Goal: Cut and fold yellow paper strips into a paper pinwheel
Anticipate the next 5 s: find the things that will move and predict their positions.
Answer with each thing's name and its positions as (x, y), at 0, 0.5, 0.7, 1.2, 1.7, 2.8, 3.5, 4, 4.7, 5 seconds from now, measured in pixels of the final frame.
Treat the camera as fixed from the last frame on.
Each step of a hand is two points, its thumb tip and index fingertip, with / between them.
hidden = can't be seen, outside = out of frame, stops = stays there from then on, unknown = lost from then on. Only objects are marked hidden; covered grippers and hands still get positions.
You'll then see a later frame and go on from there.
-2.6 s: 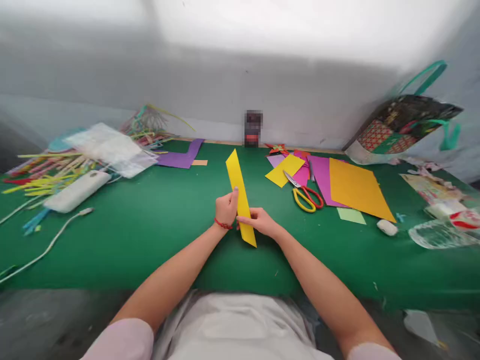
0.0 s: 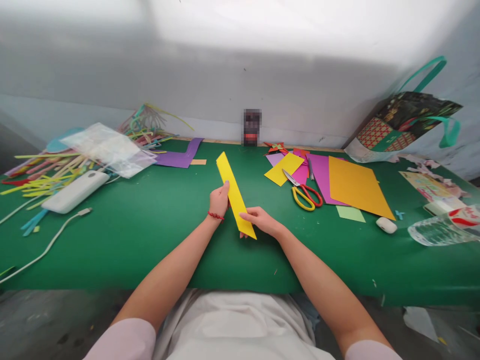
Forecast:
folded yellow paper strip: (235, 196) (253, 219) (267, 205) (272, 203) (275, 202) (259, 208) (262, 206) (264, 205) (268, 198) (269, 196)
left hand: (230, 179)/(230, 199) (261, 206)/(252, 220) (262, 208)/(253, 221) (263, 211)/(255, 222) (264, 213)/(254, 225) (261, 206)/(259, 221) (262, 209)/(259, 224) (265, 214)/(268, 227) (263, 211)/(268, 235) (264, 212)/(271, 228)
right hand: (238, 215)/(240, 223) (253, 196)/(253, 204) (270, 185)/(268, 192) (278, 182)/(276, 189) (281, 182)/(280, 188) (256, 193)/(249, 201) (254, 197)/(250, 207) (257, 196)/(252, 205) (260, 193)/(255, 202) (261, 191)/(256, 201)

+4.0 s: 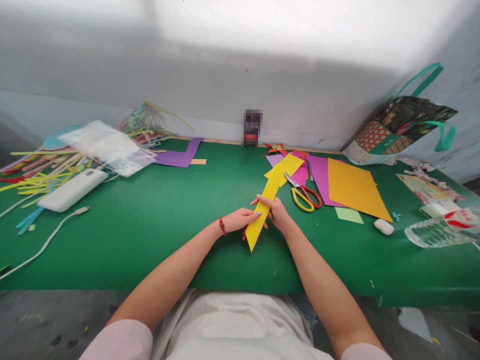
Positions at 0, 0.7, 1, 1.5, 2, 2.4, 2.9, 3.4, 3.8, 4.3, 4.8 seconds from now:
folded yellow paper strip: (264, 205) (268, 199) (270, 197) (265, 202) (277, 194) (278, 194) (269, 199) (274, 196) (272, 198) (267, 206) (256, 219)
left hand: (265, 214)/(267, 228) (263, 211)/(268, 236) (264, 212)/(271, 228) (262, 206)/(265, 221) (259, 201)/(255, 217) (260, 205)/(256, 217) (262, 207)/(260, 216) (261, 206)/(260, 218) (261, 205)/(263, 220) (262, 214)/(263, 225) (261, 210)/(250, 224)
right hand: (257, 196)/(253, 206) (260, 194)/(255, 203) (262, 192)/(257, 202) (258, 193)/(252, 203) (272, 185)/(264, 192) (272, 185)/(264, 193) (262, 191)/(256, 198) (267, 188)/(261, 196) (266, 189)/(259, 197) (267, 187)/(259, 197) (259, 191)/(253, 199)

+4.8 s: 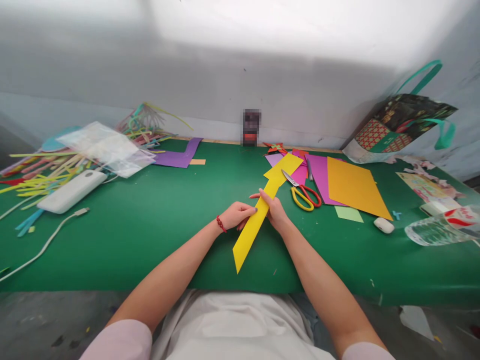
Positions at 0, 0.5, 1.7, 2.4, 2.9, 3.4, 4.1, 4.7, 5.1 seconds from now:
folded yellow paper strip: (256, 219) (253, 227) (255, 231) (241, 220) stops
scissors with red and yellow handles: (301, 192) (301, 192) (301, 192) (300, 191) (299, 190) (308, 185) (278, 190) (277, 189) (260, 185)
left hand: (260, 210)/(249, 224) (261, 210)/(254, 221) (262, 216)/(250, 226) (248, 207)/(241, 212) (250, 209)/(252, 203) (250, 209)/(251, 199) (246, 206)/(249, 204) (244, 208)/(246, 205) (244, 209)/(245, 206)
right hand: (258, 191)/(252, 198) (256, 194)/(253, 204) (264, 188)/(262, 202) (301, 192)/(305, 187) (298, 196)/(304, 192) (302, 191)/(305, 192) (265, 194)/(265, 196) (262, 190)/(268, 198) (248, 186)/(257, 199)

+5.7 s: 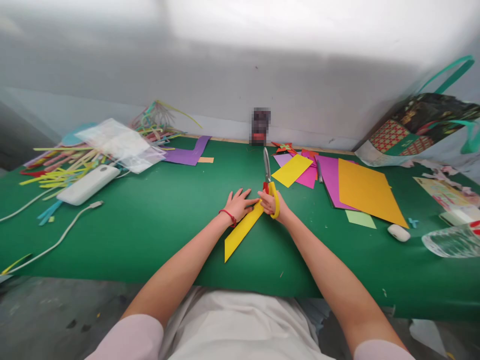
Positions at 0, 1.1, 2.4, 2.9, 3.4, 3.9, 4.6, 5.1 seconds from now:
folded yellow paper strip: (248, 221) (248, 222) (247, 221) (247, 220) (248, 218) (257, 212) stops
scissors with red and yellow handles: (269, 186) (283, 174) (268, 186) (260, 198) (280, 188) (280, 183) (267, 196) (263, 216)
left hand: (251, 208)/(258, 201) (251, 208)/(259, 202) (251, 208)/(257, 199) (249, 208)/(253, 197) (251, 205)/(259, 201) (254, 200)/(258, 191) stops
right hand: (254, 190)/(266, 194) (268, 175)/(280, 182) (257, 193)/(269, 197) (247, 207)/(260, 210) (267, 190)/(278, 199) (263, 182)/(275, 194) (252, 198)/(265, 207) (249, 223)/(261, 228)

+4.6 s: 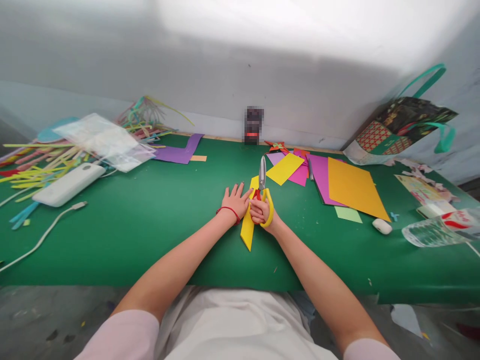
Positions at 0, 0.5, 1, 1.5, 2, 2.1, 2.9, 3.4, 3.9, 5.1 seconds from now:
folded yellow paper strip: (251, 211) (251, 211) (251, 211) (251, 212) (251, 211) (250, 211) (249, 214) (239, 212) (239, 213) (247, 186)
scissors with red and yellow handles: (261, 194) (257, 213) (256, 222) (258, 201) (250, 214) (254, 207) (278, 170) (280, 178) (280, 183) (289, 187)
left hand: (249, 199)/(251, 190) (249, 199)/(251, 190) (248, 200)/(251, 191) (249, 200)/(252, 190) (248, 201)/(252, 191) (249, 203)/(251, 191) (247, 201)/(252, 192) (241, 201)/(248, 200) (246, 205)/(243, 203) unknown
right hand: (246, 196)/(259, 205) (244, 221)/(255, 226) (242, 232)/(254, 236) (245, 211)/(254, 213) (243, 228)/(253, 227) (245, 220)/(254, 220) (265, 169)/(271, 177) (278, 185)/(280, 180) (286, 180)/(282, 179) (248, 182)/(251, 188)

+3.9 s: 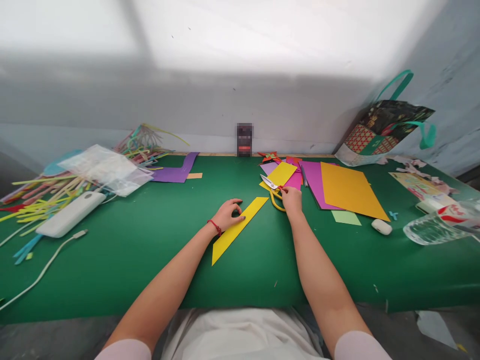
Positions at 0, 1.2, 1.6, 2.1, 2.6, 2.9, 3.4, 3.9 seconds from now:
folded yellow paper strip: (238, 227) (242, 199) (236, 192) (241, 196) (245, 198) (248, 197) (246, 198) (242, 197)
right hand: (281, 189)/(277, 188) (242, 196)/(246, 201) (243, 194)/(240, 197) (243, 195)/(245, 202) (243, 195)/(246, 203) (248, 192)/(250, 203) (248, 191)/(251, 204) (249, 188)/(255, 201)

